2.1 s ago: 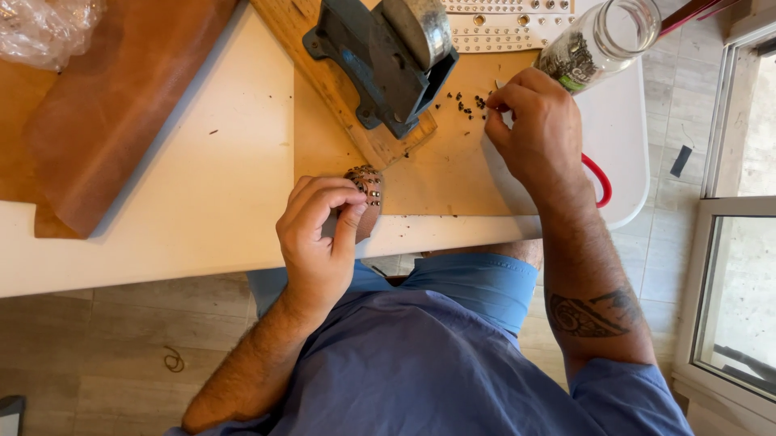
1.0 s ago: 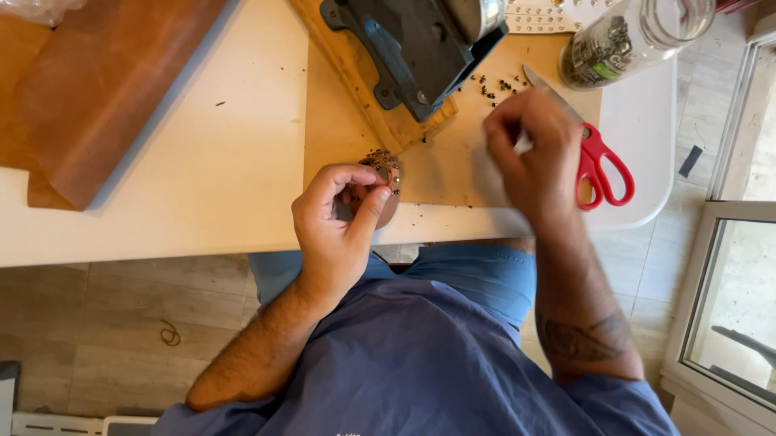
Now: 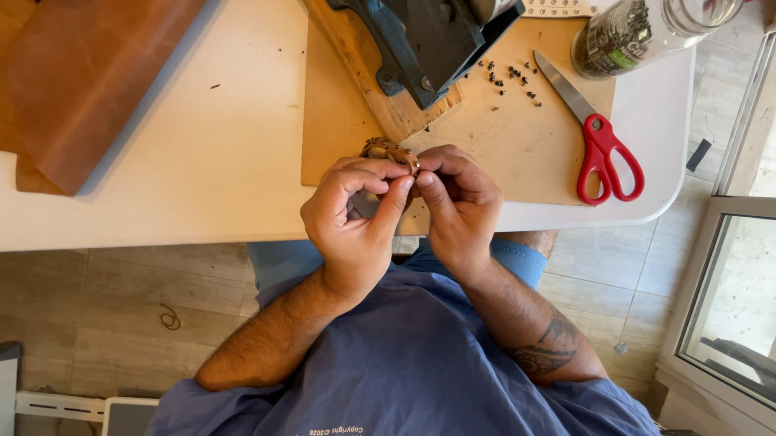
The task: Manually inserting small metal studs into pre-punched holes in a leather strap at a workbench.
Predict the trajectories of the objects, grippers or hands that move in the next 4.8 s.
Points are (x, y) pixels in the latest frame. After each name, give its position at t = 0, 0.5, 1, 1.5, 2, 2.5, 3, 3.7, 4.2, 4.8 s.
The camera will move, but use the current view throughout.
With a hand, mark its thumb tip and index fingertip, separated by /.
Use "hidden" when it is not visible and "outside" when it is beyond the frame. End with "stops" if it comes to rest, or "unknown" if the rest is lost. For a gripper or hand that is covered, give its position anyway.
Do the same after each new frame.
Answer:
studded brown leather strap: (392, 157) (393, 153) (393, 157) (388, 160) (378, 161) (360, 198) (380, 195) (385, 184) (371, 181) (366, 183)
left hand: (417, 170)/(392, 191) (422, 173)/(400, 207) (391, 160)/(376, 179) (374, 171)/(351, 166) (374, 179)/(353, 174) (333, 184)/(343, 185) (353, 167)/(362, 184) (369, 157)/(335, 137) (342, 142)/(345, 129) (346, 143)/(338, 131)
right hand: (420, 169)/(419, 165) (423, 174)/(424, 171) (465, 127)/(468, 125) (521, 81)/(511, 90) (519, 89)/(516, 105) (436, 186)/(438, 197) (403, 184)/(405, 186) (402, 177)/(417, 177) (373, 156)/(374, 153) (361, 144)/(368, 138)

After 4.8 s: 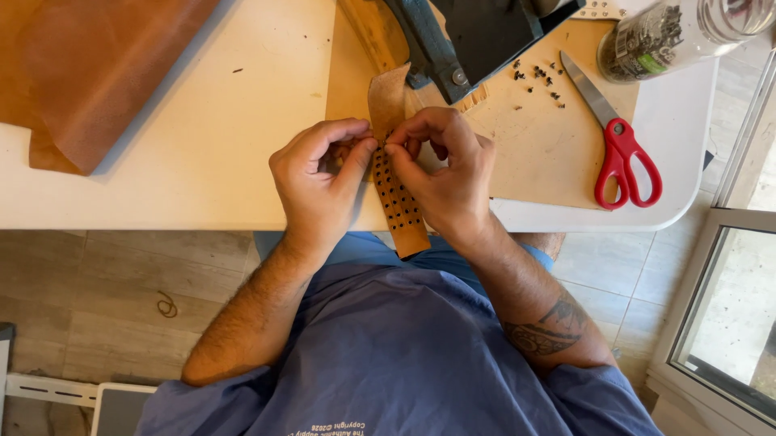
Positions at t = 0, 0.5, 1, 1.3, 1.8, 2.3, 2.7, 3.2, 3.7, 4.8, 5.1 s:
studded brown leather strap: (392, 176) (390, 173) (390, 182) (389, 190) (390, 196) (399, 190) (405, 185) (408, 184) (401, 188) (395, 184) (383, 174)
left hand: (374, 135)/(367, 122) (378, 135)/(373, 127) (370, 134)/(373, 132) (370, 135)/(376, 134) (359, 136)/(384, 133) (359, 146)/(395, 149) (369, 142)/(396, 148) (379, 144)/(392, 148) (376, 147)/(378, 140) (377, 193)/(387, 119) (358, 197)/(358, 121)
right hand: (388, 137)/(398, 131) (390, 136)/(399, 130) (390, 146)/(417, 75) (390, 145)/(408, 79) (383, 146)/(387, 109) (383, 151)/(388, 152) (393, 151)/(397, 154) (389, 148)/(398, 153) (383, 153)/(396, 163) (383, 164)/(425, 152) (363, 191)/(415, 109)

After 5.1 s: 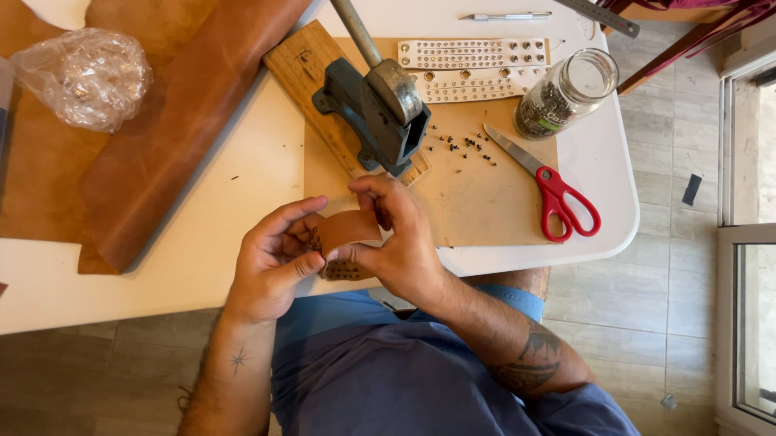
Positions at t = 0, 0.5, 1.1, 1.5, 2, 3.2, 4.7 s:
studded brown leather strap: (343, 239) (325, 228) (291, 218) (306, 217) (317, 216) (336, 209) (323, 210)
left hand: (327, 260)/(322, 201) (320, 240)/(302, 192) (277, 227)/(270, 199) (304, 232)/(293, 208) (325, 230)/(316, 209) (351, 224)/(353, 224) (296, 170)/(279, 148)
right hand: (327, 254)/(356, 188) (476, 146)/(484, 145) (464, 143)/(467, 147) (471, 141)/(471, 143) (470, 146)/(470, 151) (359, 225)/(364, 226) (346, 266)/(350, 215)

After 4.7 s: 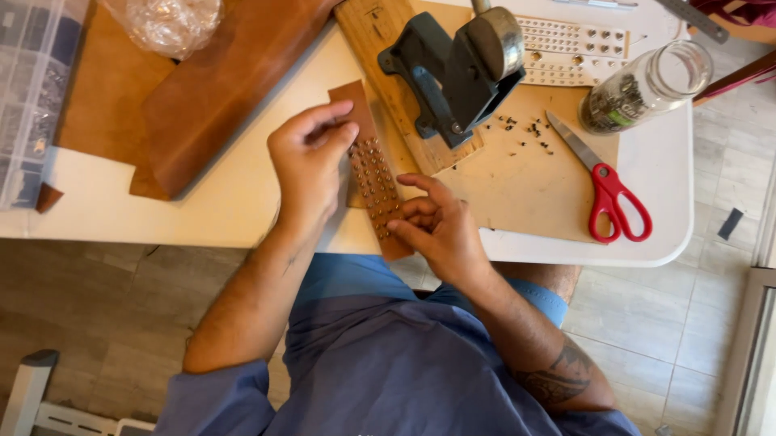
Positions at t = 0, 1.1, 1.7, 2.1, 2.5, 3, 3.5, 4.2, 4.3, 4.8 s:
studded brown leather strap: (371, 172) (359, 151) stops
left hand: (357, 125)/(345, 100) (434, 329)/(419, 318) (478, 231)/(473, 200) (465, 225)/(494, 223) (437, 218)/(473, 252) (439, 251)/(441, 258) (474, 242)/(469, 232) (457, 264)/(450, 255) stops
right hand: (390, 229)/(402, 179) (464, 131)/(480, 139) (518, 210)/(510, 192) (493, 231)/(503, 212) (488, 132)/(494, 79) (517, 117)/(534, 86) (555, 149)/(559, 154) (521, 120)/(518, 123) (521, 125)/(516, 125) (698, 84)/(686, 71)

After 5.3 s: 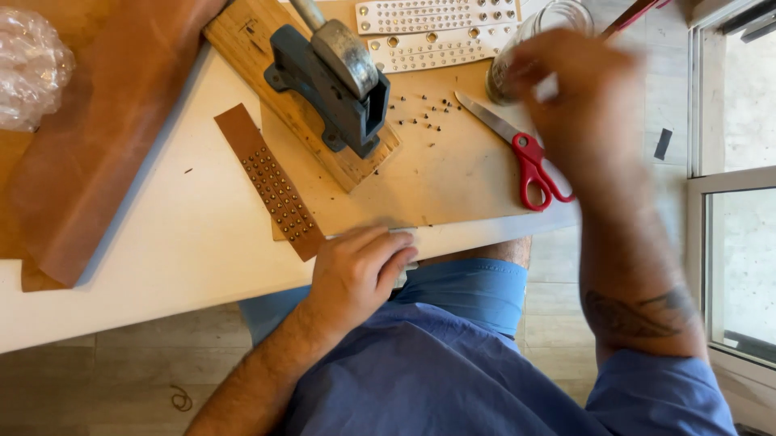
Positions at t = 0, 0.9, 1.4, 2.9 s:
left hand: (418, 247)/(410, 240) (423, 137)/(420, 128) (421, 138)/(424, 150) (373, 208)/(376, 198)
right hand: (540, 83)/(513, 67) (442, 121)/(448, 127) (569, 26)/(563, 15) (399, 125)/(395, 129)

